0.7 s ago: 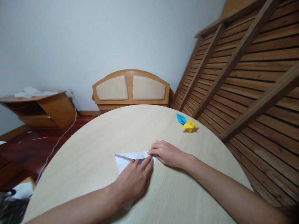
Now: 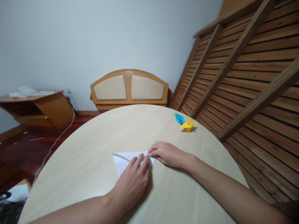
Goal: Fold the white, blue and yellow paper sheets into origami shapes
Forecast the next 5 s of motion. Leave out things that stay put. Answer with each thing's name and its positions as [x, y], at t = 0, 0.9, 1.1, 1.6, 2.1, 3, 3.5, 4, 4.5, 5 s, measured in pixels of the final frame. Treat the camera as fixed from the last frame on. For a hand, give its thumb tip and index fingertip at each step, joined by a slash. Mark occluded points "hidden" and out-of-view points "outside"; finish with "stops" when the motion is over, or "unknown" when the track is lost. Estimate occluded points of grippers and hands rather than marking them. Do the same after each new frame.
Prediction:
white paper sheet: [130, 160] [132, 159] [132, 159] [132, 159] [136, 151] [139, 155] [137, 154] stops
left hand: [146, 175]/[150, 164] [146, 177]/[149, 172] [145, 177]/[148, 170] [144, 175]/[148, 168] [138, 166]/[142, 158] [139, 154]/[138, 142] [143, 159]/[147, 148] [143, 159]/[148, 149] stops
right hand: [151, 156]/[148, 159] [165, 150]/[162, 153] [161, 150]/[157, 149] [151, 168]/[144, 153] [143, 172]/[143, 151] [140, 175]/[143, 152] [158, 172]/[154, 150] [155, 157]/[152, 157] [155, 150]/[155, 151] [156, 152]/[160, 152]

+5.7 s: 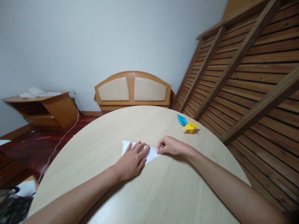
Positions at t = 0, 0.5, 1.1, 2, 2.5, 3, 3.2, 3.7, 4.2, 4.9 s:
white paper sheet: [140, 153] [145, 153] [143, 156] [144, 158] [139, 159] [140, 159] [140, 159] [143, 158] [148, 154] [152, 157]
left hand: [145, 159]/[151, 147] [145, 155]/[147, 153] [148, 157]/[147, 159] [150, 163]/[148, 163] [146, 170]/[147, 170] [146, 165]/[150, 164] [145, 164]/[149, 165] [143, 160]/[145, 162] [144, 157]/[146, 158] [152, 156]/[148, 161]
right hand: [159, 153]/[157, 154] [159, 154]/[159, 154] [164, 154]/[159, 155] [165, 155]/[161, 158] [167, 155]/[163, 158] [166, 154]/[163, 155] [165, 154]/[163, 155] [164, 149]/[162, 152] [158, 142]/[158, 143] [166, 134]/[160, 141]

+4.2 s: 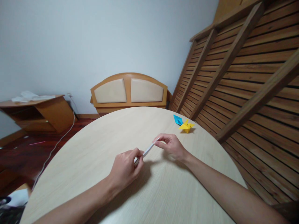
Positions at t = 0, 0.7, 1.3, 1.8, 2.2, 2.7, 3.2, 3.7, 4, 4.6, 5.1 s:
white paper sheet: [143, 155] [147, 158] [146, 175] [146, 177] [146, 175] [138, 154] [146, 154] [146, 151] [147, 150] [150, 154] [153, 157]
left hand: [140, 158]/[142, 159] [147, 156]/[144, 162] [148, 156]/[143, 162] [144, 149]/[139, 160] [140, 146]/[135, 157] [126, 134]/[124, 145] [138, 143]/[135, 151] [133, 141]/[131, 148] [133, 141]/[134, 147] [132, 143]/[130, 144] [136, 157]/[139, 159]
right hand: [153, 143]/[153, 144] [160, 134]/[154, 141] [146, 146]/[150, 156] [142, 151]/[144, 156] [140, 152]/[141, 156] [143, 149]/[146, 156] [144, 153]/[145, 153] [149, 148]/[151, 156] [151, 149]/[152, 154] [159, 157]/[158, 157] [162, 155]/[155, 152]

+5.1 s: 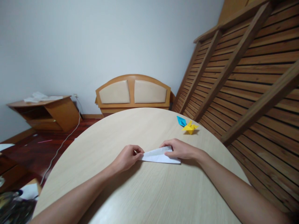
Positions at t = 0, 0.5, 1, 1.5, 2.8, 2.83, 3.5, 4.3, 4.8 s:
white paper sheet: [158, 156] [153, 156] [153, 156] [156, 156] [159, 147] [159, 147] [157, 150] [158, 149] [158, 148]
left hand: [142, 155]/[144, 157] [144, 155]/[145, 156] [145, 158]/[146, 161] [142, 155]/[144, 157] [144, 159]/[148, 157] [144, 159]/[148, 157] [138, 166]/[138, 170] [151, 162]/[155, 161] [148, 158]/[150, 158]
right hand: [167, 153]/[160, 150] [155, 161]/[153, 158] [156, 159]/[154, 158] [157, 150]/[160, 153] [151, 162]/[151, 146] [152, 161]/[152, 145] unknown

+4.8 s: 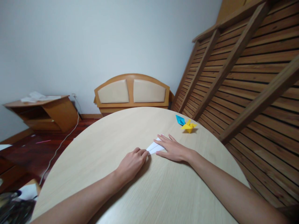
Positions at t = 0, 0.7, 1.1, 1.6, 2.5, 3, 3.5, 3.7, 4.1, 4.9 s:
white paper sheet: [155, 147] [155, 147] [154, 147] [153, 147] [152, 148] [152, 150] [150, 153] [150, 152] [153, 150] [151, 154]
left hand: [145, 157]/[148, 157] [145, 155]/[145, 155] [142, 153]/[143, 155] [141, 150]/[145, 151] [139, 153]/[146, 151] [144, 151]/[146, 152] [144, 153]/[144, 155] [143, 152]/[142, 155] [142, 151]/[140, 155] [148, 156]/[148, 156]
right hand: [156, 154]/[153, 141] [158, 148]/[153, 143] [158, 147]/[156, 148] [155, 148]/[151, 147] [152, 151]/[153, 149] [152, 152]/[152, 151] [149, 153]/[153, 154] [150, 153]/[154, 153] [155, 150]/[157, 151] [152, 154]/[155, 155]

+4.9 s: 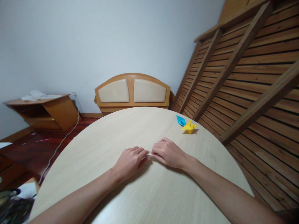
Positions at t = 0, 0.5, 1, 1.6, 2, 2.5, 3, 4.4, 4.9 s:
white paper sheet: [150, 155] [153, 150] [153, 147] [151, 137] [151, 141] [150, 150] [149, 153] [148, 138] [152, 146]
left hand: [147, 158]/[147, 157] [140, 153]/[140, 156] [137, 151]/[137, 155] [141, 145]/[139, 154] [143, 146]/[139, 156] [148, 150]/[146, 160] [143, 155]/[142, 158] [136, 143]/[138, 143] [139, 149]/[145, 144]
right hand: [151, 156]/[154, 157] [157, 149]/[159, 150] [161, 143]/[164, 144] [157, 145]/[155, 138] [154, 146]/[152, 144] [151, 150]/[150, 150] [149, 153]/[151, 154] [166, 135]/[164, 135] [156, 147]/[154, 142]

